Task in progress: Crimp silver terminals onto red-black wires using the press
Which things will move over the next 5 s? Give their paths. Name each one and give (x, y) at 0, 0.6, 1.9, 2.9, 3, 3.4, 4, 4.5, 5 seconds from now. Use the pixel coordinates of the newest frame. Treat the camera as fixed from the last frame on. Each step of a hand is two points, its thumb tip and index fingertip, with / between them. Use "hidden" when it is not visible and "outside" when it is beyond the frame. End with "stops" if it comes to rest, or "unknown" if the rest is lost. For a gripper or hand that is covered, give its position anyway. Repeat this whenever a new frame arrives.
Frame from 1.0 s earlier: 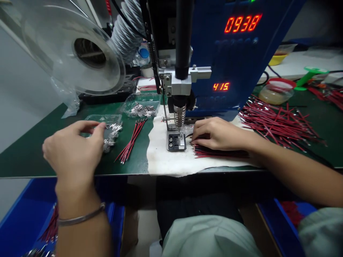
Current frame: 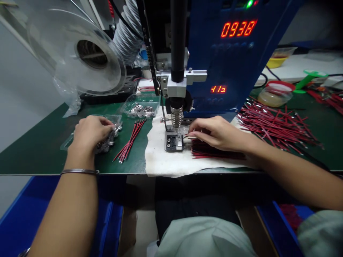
red-black wire pair: (202, 138) (195, 139) stops
silver terminal: hidden (116, 127) (173, 135) stops
left hand: (115, 128)/(113, 128) (120, 128)/(112, 130) (171, 135)/(171, 132) (174, 135)/(171, 136) stops
right hand: (192, 136)/(190, 135) (184, 139)/(183, 139) (188, 137)/(182, 136) (185, 137)/(185, 137) stops

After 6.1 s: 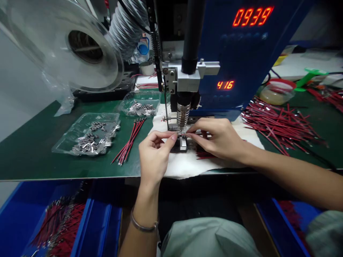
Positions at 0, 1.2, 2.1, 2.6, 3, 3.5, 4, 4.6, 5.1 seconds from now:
red-black wire pair: (200, 135) (236, 142) (262, 113) hidden hidden hidden hidden hidden hidden
silver terminal: (180, 135) (146, 108) hidden hidden hidden hidden hidden hidden hidden
silver terminal: hidden hidden hidden hidden (94, 138) (96, 129) (169, 125) (175, 130) (178, 133)
left hand: (177, 136)/(173, 136) (144, 108)/(143, 108) (101, 112)/(100, 112) (94, 140)/(88, 141) (96, 142)/(92, 140) (97, 133)/(95, 132) (166, 128)/(165, 124) (175, 131)/(173, 130) (178, 133)/(176, 132)
right hand: (190, 136)/(189, 135) (241, 146)/(230, 146) (267, 110)/(261, 108) (206, 134)/(201, 136) (202, 135)/(201, 139) (202, 138)/(201, 138) (201, 136)/(200, 139) (198, 139)/(196, 141) (197, 137)/(196, 139)

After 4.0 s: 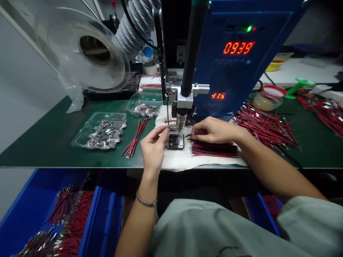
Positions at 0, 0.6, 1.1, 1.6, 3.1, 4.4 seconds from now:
silver terminal: (169, 128) (175, 132) stops
left hand: (167, 130)/(167, 127) (174, 133)/(172, 131) stops

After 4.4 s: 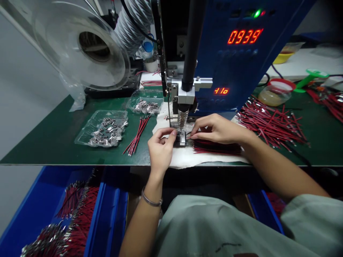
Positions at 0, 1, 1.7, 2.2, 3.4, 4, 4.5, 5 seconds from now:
red-black wire pair: (203, 138) (198, 133) stops
right hand: (194, 139)/(192, 138) (188, 137)/(186, 136) (187, 135)/(185, 135) (188, 136)/(186, 136) (190, 135)/(186, 136) (192, 135)/(188, 136) (189, 133)/(185, 132) (188, 132)/(187, 133)

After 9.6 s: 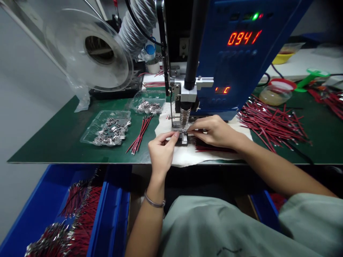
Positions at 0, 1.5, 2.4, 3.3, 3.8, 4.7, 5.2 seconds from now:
red-black wire pair: (201, 131) (201, 131) (202, 130) (193, 149) (141, 149) (132, 135) (132, 135)
silver terminal: (181, 132) (181, 132) (181, 132) (170, 146) (133, 121) (138, 118) (138, 118)
left hand: (178, 133)/(177, 133) (178, 134)/(177, 133) (175, 133)/(175, 132) (193, 160)/(196, 159) (141, 144)/(140, 144) (128, 119)/(120, 121) (123, 132)/(116, 130)
right hand: (192, 134)/(188, 134) (191, 134)/(187, 134) (192, 132)/(188, 133) (186, 151)/(182, 151) (204, 148)/(199, 145) (219, 144)/(216, 143) (205, 135)/(200, 138)

